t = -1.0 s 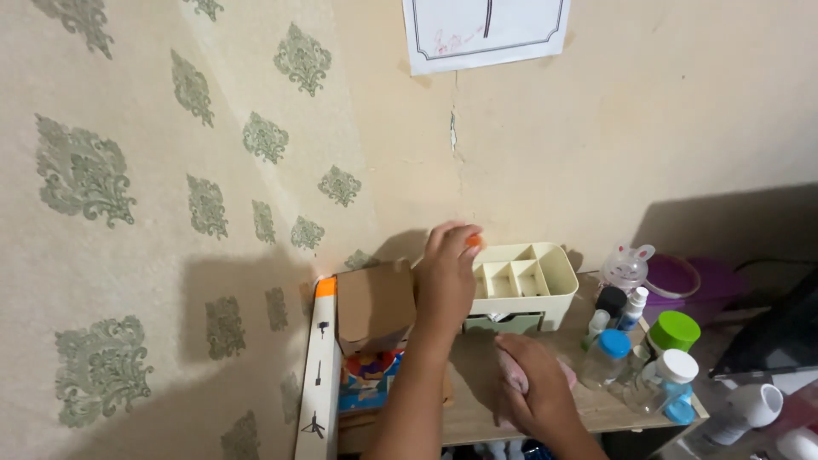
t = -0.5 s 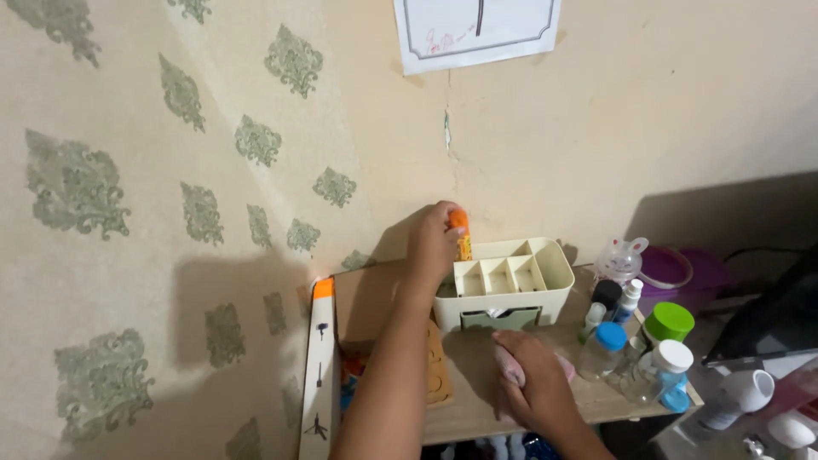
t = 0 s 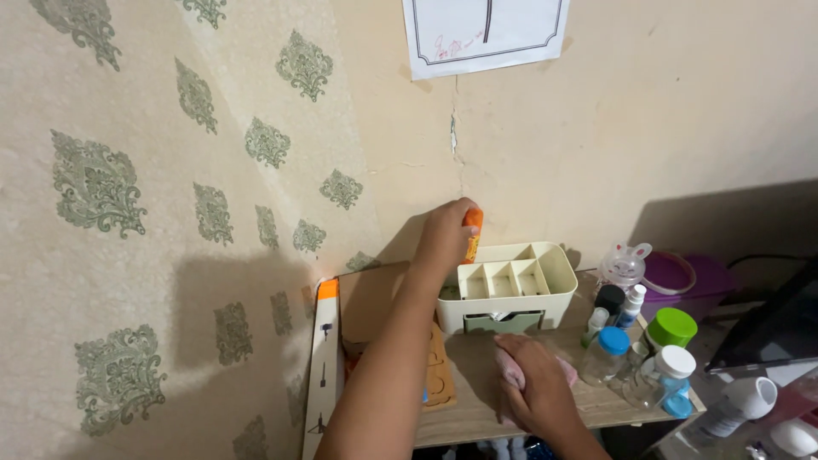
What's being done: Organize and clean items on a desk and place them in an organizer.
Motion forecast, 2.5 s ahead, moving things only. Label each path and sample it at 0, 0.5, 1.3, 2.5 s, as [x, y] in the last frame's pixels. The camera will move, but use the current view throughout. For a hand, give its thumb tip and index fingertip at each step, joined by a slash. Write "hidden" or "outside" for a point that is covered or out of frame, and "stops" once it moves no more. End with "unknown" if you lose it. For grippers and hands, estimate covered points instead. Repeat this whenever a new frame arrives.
orange tube with orange cap: [472, 235] [508, 231] [523, 228] [519, 227]
left hand: [477, 230]/[474, 214] [509, 225]/[505, 208] [527, 232]/[515, 221] [527, 243]/[511, 240]

